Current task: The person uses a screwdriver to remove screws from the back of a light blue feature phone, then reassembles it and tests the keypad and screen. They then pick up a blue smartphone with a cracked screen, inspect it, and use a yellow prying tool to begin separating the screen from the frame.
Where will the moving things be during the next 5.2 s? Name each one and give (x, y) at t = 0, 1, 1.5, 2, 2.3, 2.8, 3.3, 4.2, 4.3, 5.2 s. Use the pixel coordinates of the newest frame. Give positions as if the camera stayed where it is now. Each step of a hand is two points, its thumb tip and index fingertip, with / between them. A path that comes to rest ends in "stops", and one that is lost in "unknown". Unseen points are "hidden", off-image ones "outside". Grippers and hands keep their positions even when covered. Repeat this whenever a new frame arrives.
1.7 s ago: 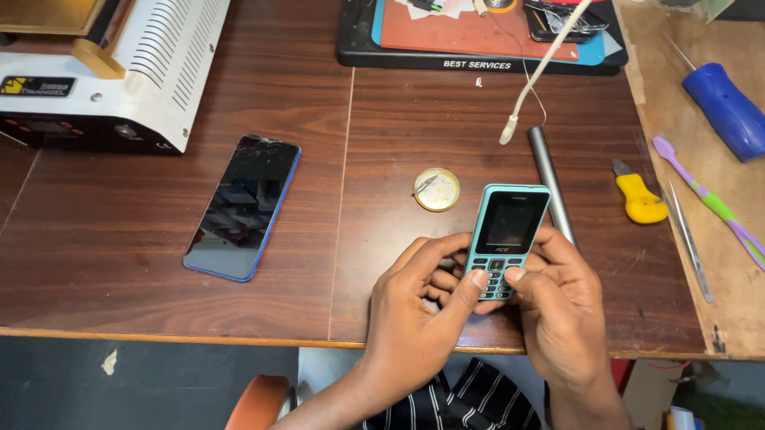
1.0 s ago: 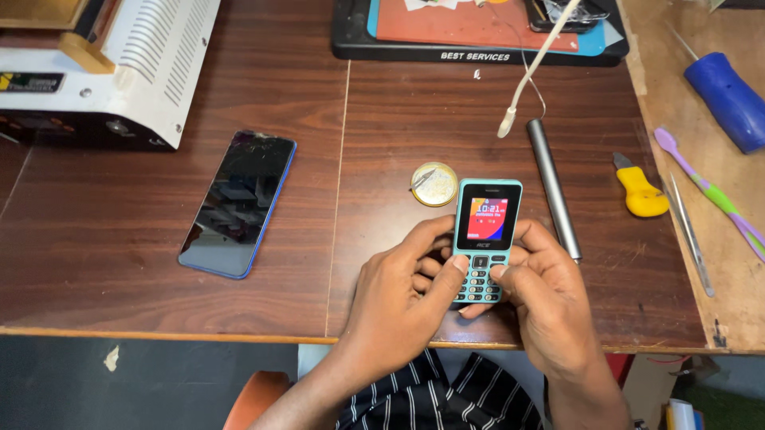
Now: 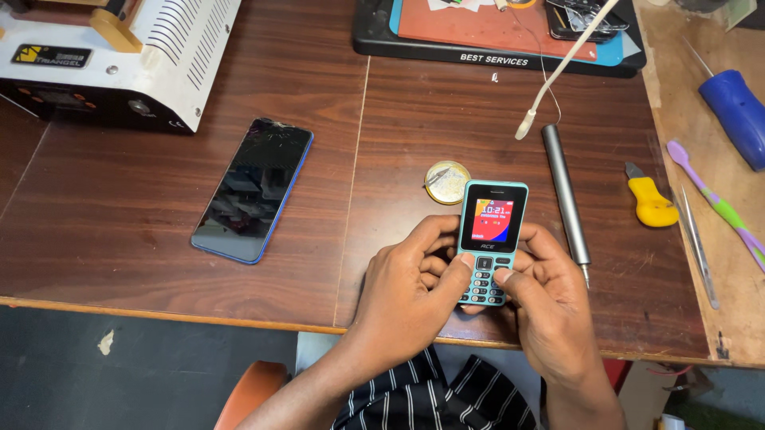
light blue feature phone: (489, 244) (500, 236) (502, 235) (492, 247) (491, 247) (489, 245) (490, 246) stops
left hand: (469, 258)/(472, 228) (477, 288)/(477, 224) (470, 291)/(474, 226) (477, 266)/(479, 235) stops

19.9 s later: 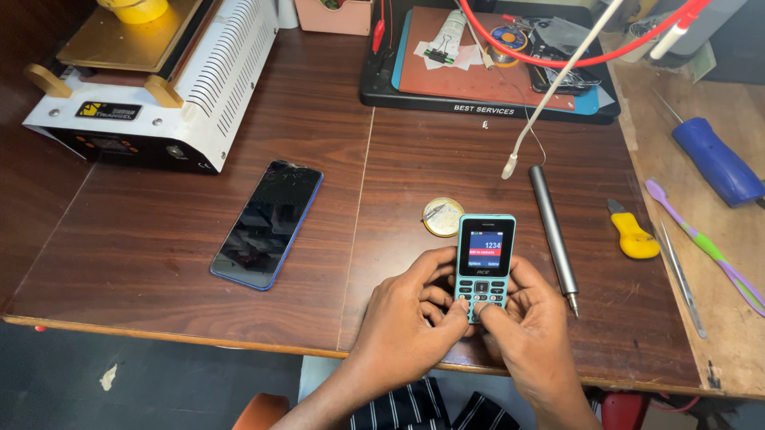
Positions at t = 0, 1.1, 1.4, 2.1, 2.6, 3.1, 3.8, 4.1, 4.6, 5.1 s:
left hand: (464, 307)/(465, 252) (466, 311)/(462, 249) (469, 313)/(466, 253) (466, 310)/(459, 240) (466, 307)/(455, 223) (463, 306)/(461, 223) (471, 314)/(469, 231) (471, 316)/(471, 235) (471, 316)/(471, 235) (470, 313)/(462, 234)
right hand: (478, 303)/(476, 260) (480, 309)/(479, 261) (481, 306)/(480, 261) (489, 311)/(481, 256) (479, 306)/(478, 259) (492, 306)/(477, 257) (503, 290)/(485, 259) stops

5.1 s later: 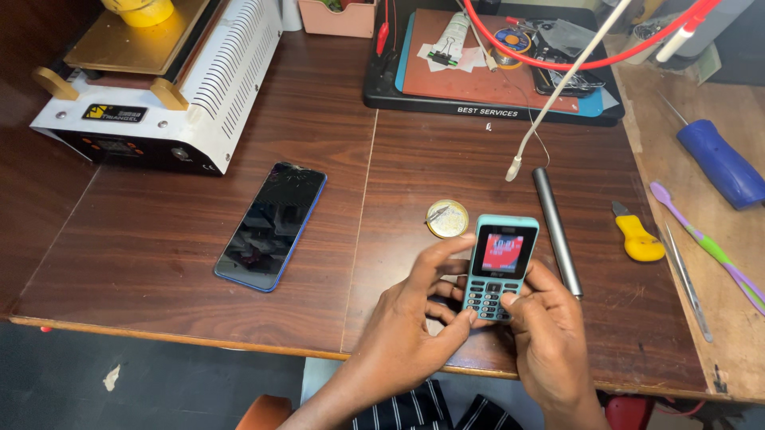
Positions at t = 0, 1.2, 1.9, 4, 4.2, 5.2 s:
light blue feature phone: (497, 270) (502, 319) (454, 323) hidden hidden hidden
left hand: (474, 316)/(467, 236) (476, 339)/(487, 276) (471, 326)/(482, 296) (388, 267)/(394, 256) (388, 267)/(394, 254) (384, 245)/(384, 225)
right hand: (506, 295)/(489, 260) (506, 314)/(489, 298) (735, 241)/(743, 223) (387, 239)/(398, 218) stops

